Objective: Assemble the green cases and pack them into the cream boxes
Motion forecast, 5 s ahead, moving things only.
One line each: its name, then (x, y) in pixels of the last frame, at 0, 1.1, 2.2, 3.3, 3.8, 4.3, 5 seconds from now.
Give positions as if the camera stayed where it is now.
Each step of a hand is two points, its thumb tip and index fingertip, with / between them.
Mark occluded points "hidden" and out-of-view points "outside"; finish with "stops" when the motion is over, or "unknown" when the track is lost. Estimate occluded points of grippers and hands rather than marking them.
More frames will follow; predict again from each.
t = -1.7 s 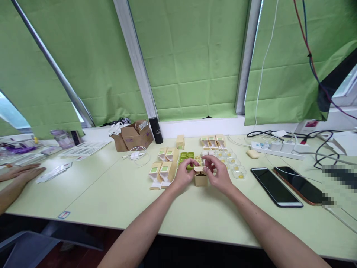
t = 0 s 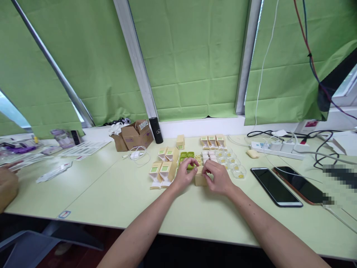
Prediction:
cream cardboard box: (201, 177) (201, 178) (201, 173) (204, 171) (192, 142) (190, 144) (189, 141)
left hand: (197, 169)/(198, 167) (198, 171)/(199, 166) (192, 167)/(196, 162) (203, 176)/(209, 164) (190, 144)/(194, 134) (189, 147)/(191, 139) (192, 152)/(192, 146)
right hand: (207, 176)/(206, 176) (208, 179)/(203, 173) (211, 169)/(203, 162) (216, 163)/(212, 157) (210, 165)/(207, 159) (204, 170)/(200, 165) (203, 172)/(198, 165)

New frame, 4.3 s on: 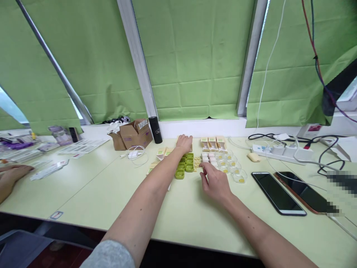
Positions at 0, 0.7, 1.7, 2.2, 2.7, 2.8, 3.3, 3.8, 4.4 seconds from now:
left hand: (189, 148)/(191, 140) (191, 154)/(192, 148) (192, 151)/(192, 144) unknown
right hand: (204, 174)/(199, 167) (202, 175)/(197, 167) (201, 176)/(195, 169) (199, 178)/(194, 172) (199, 182)/(196, 183) (199, 184)/(196, 185) (198, 187)/(197, 190) (198, 188)/(197, 189) (199, 183)/(197, 178)

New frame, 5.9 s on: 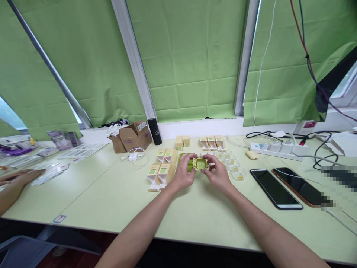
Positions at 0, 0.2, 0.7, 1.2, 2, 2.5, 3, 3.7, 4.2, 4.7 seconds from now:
left hand: (193, 169)/(197, 157) (196, 170)/(198, 160) (197, 169)/(198, 160) (197, 166)/(196, 158) (196, 163)/(194, 166) (194, 162)/(193, 169) (195, 164)/(195, 168) (195, 167)/(196, 157) (194, 168)/(199, 159) (194, 166)/(191, 155)
right hand: (203, 169)/(202, 158) (203, 169)/(203, 158) (202, 169)/(205, 157) (201, 166)/(203, 157) (201, 170)/(200, 158) (200, 169)/(201, 159) (201, 168)/(202, 159) (201, 167)/(202, 158) (199, 167)/(200, 160) (199, 178)/(194, 173)

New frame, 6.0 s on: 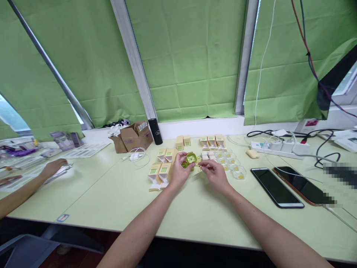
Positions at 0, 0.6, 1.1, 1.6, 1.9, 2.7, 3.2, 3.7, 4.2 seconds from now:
green hinged plastic case: (190, 160) (193, 162) (194, 162) (195, 163) (195, 164) (195, 166) stops
small yellow insert: (200, 165) (210, 157) (209, 159) (207, 159) (205, 161) (201, 165) hidden hidden hidden
left hand: (194, 163)/(187, 156) (197, 167)/(192, 158) (198, 168)/(193, 158) (199, 168)/(194, 159) (199, 169)/(195, 159) (200, 171)/(199, 161) (200, 172)/(200, 162) stops
right hand: (201, 166)/(198, 165) (210, 155)/(210, 162) (209, 157)/(209, 158) (205, 160)/(207, 158) (205, 162)/(205, 160) (205, 166)/(202, 166) stops

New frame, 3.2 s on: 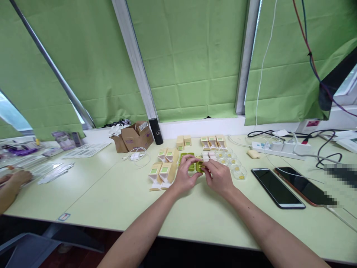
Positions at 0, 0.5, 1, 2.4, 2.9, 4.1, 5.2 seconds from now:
left hand: (201, 172)/(201, 162) (201, 173)/(201, 162) (201, 174)/(202, 163) (198, 169)/(199, 159) (200, 169)/(198, 156) (200, 163)/(197, 166) (199, 163)/(197, 165)
right hand: (206, 167)/(202, 168) (205, 167)/(202, 168) (205, 168)/(202, 169) (207, 169)/(201, 162) (205, 169)/(200, 155) (205, 170)/(199, 160) (205, 169)/(201, 159)

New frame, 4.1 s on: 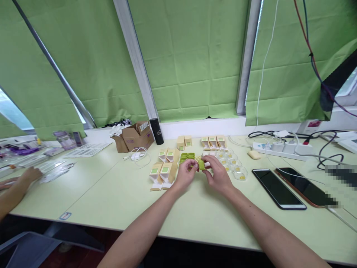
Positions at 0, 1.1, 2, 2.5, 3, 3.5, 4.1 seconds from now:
left hand: (201, 164)/(198, 166) (200, 163)/(198, 165) (199, 163)/(197, 165) (199, 162)/(197, 165) (196, 160)/(194, 163) (195, 159)/(189, 160) (201, 168)/(200, 158)

